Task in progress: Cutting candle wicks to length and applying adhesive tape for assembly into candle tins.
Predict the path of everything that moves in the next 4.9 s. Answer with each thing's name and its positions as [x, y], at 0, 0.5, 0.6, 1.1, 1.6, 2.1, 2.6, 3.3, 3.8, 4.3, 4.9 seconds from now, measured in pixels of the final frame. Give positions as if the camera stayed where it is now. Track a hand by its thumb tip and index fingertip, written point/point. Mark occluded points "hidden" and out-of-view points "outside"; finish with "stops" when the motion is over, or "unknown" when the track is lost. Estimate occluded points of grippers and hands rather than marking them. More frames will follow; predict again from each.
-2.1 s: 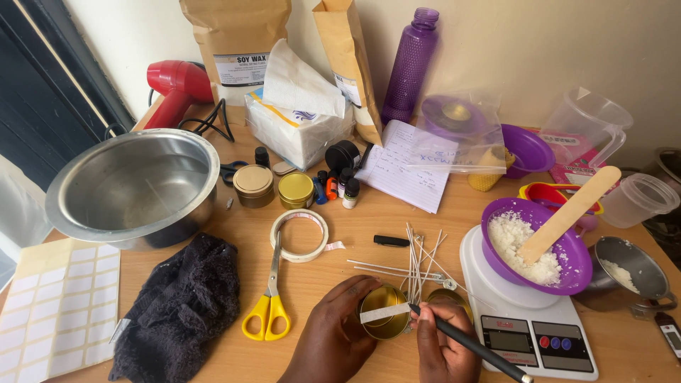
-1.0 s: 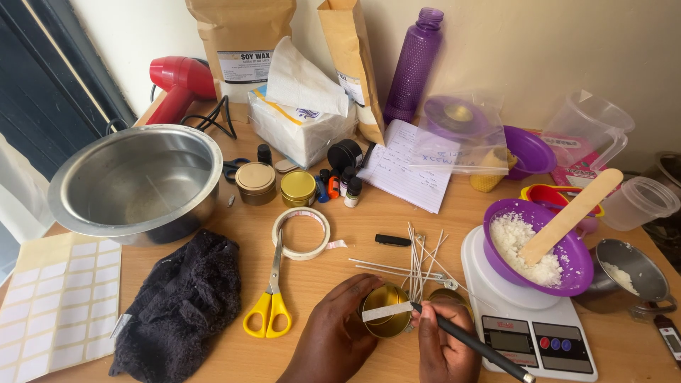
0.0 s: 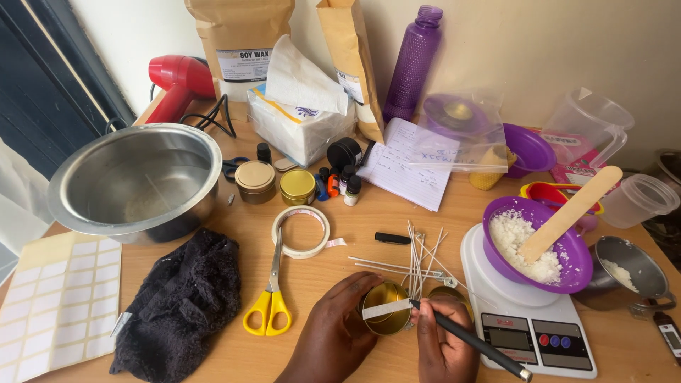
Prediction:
open gold candle tin: [385, 309] [385, 309] [384, 309] [385, 308] [391, 305] [394, 306] [393, 306] [393, 307] [356, 298] [351, 298] [366, 318]
black marker pen: [470, 339] [469, 340] [470, 341] [474, 342] [430, 351] [433, 347] [431, 347] [433, 350] [448, 301] [369, 258] [359, 265]
strip of white adhesive tape: [386, 309] [386, 309] [387, 309] [386, 308] [393, 309] [395, 310] [395, 311] [395, 310] [366, 283] [359, 287] [377, 308]
left hand: [367, 328]/[383, 280] [370, 327]/[384, 280] [371, 326]/[384, 280] [366, 326]/[383, 280] [385, 323]/[389, 280] [394, 322]/[393, 282] [392, 321]/[392, 283] [392, 321]/[393, 283] [374, 318]/[347, 259] [364, 322]/[336, 261] [382, 347]/[366, 278]
right hand: [426, 307]/[420, 307] [424, 308]/[420, 305] [427, 309]/[422, 306] [432, 310]/[425, 309] [397, 333]/[395, 326] [392, 327]/[389, 322] [390, 327]/[386, 322] [389, 327]/[385, 324] [419, 318]/[415, 327] [380, 302]/[384, 312] [384, 322]/[387, 308]

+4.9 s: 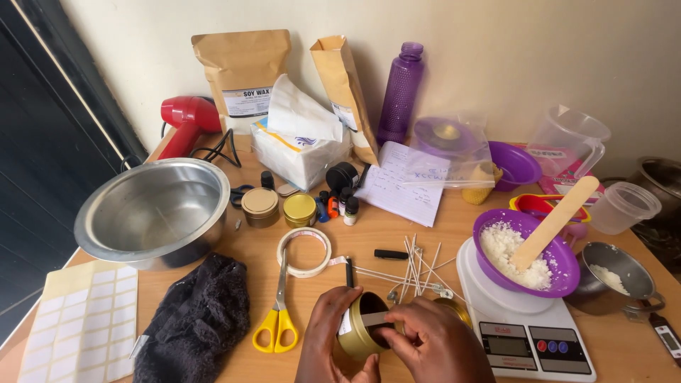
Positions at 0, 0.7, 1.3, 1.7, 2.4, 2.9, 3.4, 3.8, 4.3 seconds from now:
open gold candle tin: [363, 326] [376, 335] [376, 337] [339, 294] [335, 296] [342, 275] stops
strip of white adhesive tape: [375, 318] [390, 328] [406, 319] [462, 312] [449, 326] [451, 328] [420, 327] [400, 354] [381, 366]
left hand: [378, 351]/[362, 289] [389, 362]/[376, 298] [388, 362]/[380, 298] [354, 311]/[323, 276] [353, 310]/[316, 275] [361, 291]/[323, 256] [417, 343]/[412, 330] [400, 371]/[405, 350] outside
right hand: [383, 332]/[385, 320] [403, 331]/[398, 320] [430, 315]/[427, 306] [446, 313]/[445, 307] [433, 336]/[435, 321] [434, 337]/[434, 324] [411, 359]/[408, 337] [406, 359]/[397, 355] [388, 370]/[387, 363]

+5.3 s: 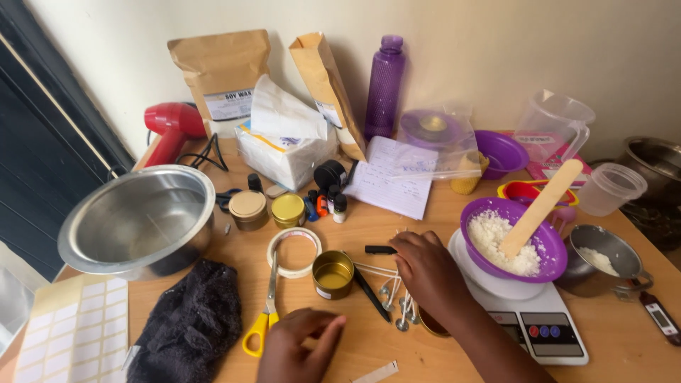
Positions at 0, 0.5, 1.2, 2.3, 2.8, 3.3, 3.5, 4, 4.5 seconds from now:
black marker pen: [369, 292] [382, 311] [394, 303] [381, 316] [386, 324] [387, 316] [388, 301] [400, 209] hidden
black marker cap: [381, 250] [406, 261] [429, 334] [417, 332] [412, 340] [412, 336] [417, 317] hidden hidden
left hand: [344, 323]/[342, 323] [366, 309]/[368, 307] [373, 299]/[395, 296] [399, 328]/[385, 319] [394, 330]/[384, 324] [386, 317]/[378, 316] [389, 307]/[387, 293] [361, 284]/[360, 263] [378, 249]/[381, 235]
right hand: [398, 263]/[389, 245] [403, 267]/[398, 251] [443, 344]/[430, 331] [402, 335]/[401, 317] [398, 340]/[399, 319] [389, 330]/[390, 319] [395, 314]/[393, 301] [419, 244]/[411, 217] [387, 249]/[382, 227]

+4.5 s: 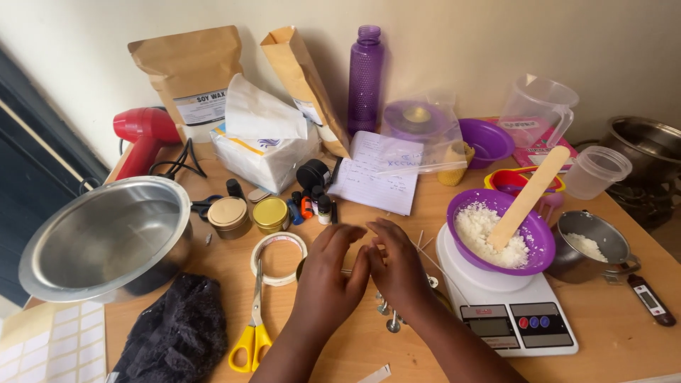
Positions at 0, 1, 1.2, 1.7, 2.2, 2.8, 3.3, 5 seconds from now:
strip of white adhesive tape: [376, 374] [376, 374] [376, 374] [376, 374] [376, 374] [376, 374] [376, 374] [385, 356]
white candle wick with metal tab: [444, 272] [429, 258] [416, 246] [447, 227] [444, 230] [443, 228] [434, 211] [415, 205]
left hand: [362, 250]/[365, 235] [360, 233]/[362, 230] [350, 218]/[345, 208] [398, 258]/[397, 246] [387, 242]/[387, 231] [386, 249]/[392, 234] [383, 242]/[385, 227] [361, 230]/[360, 219]
right hand: [374, 247]/[368, 224] [372, 271]/[377, 279] [394, 241]/[393, 235] [454, 225]/[456, 219] [452, 228]/[454, 225] [453, 225]/[451, 218] [431, 235]/[444, 214] [404, 370]/[405, 357]

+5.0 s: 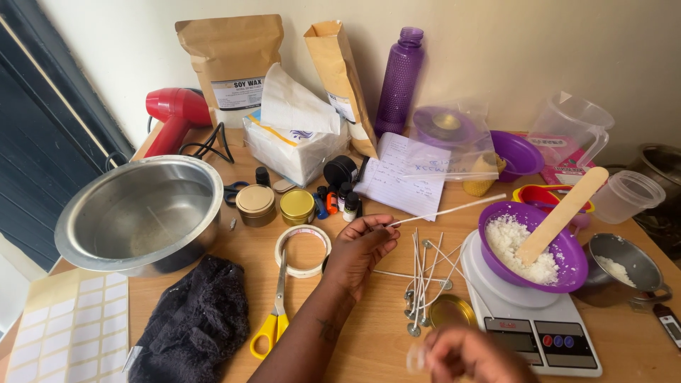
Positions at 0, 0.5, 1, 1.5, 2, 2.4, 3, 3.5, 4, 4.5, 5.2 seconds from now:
strip of white adhesive tape: [416, 359] [405, 208] [410, 225] [411, 223] [415, 223] [411, 226] stops
white candle wick with metal tab: [447, 211] [427, 191] [434, 196] [441, 191] [452, 201] [453, 206] [454, 207] stops
left hand: [392, 230]/[390, 219] [381, 223]/[377, 211] [375, 218]/[385, 214] [391, 228]/[392, 214] [397, 231]/[394, 208] [398, 231]/[394, 209] [399, 233]/[397, 211] stops
right hand: [430, 374]/[433, 361] [411, 215]/[423, 224] [407, 225]/[425, 231] [401, 227]/[426, 222] [404, 229]/[431, 226] [401, 232]/[426, 231] stops

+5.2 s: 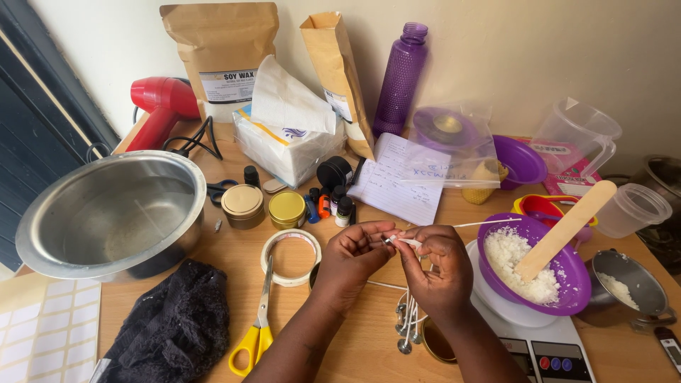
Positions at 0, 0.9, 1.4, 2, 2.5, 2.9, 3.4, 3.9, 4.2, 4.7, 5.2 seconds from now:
white candle wick with metal tab: [456, 226] [456, 222] [454, 221] [455, 222] [455, 223] [452, 226] [454, 202] [462, 210] stops
right hand: [397, 245]/[420, 250] [401, 244]/[426, 249] [399, 245]/[427, 250] [399, 245]/[425, 249] [402, 247]/[421, 250] [399, 251]/[414, 257] [403, 245]/[426, 251] [407, 248]/[434, 252] [405, 248]/[434, 250] [401, 245]/[427, 254] [398, 246]/[420, 254]

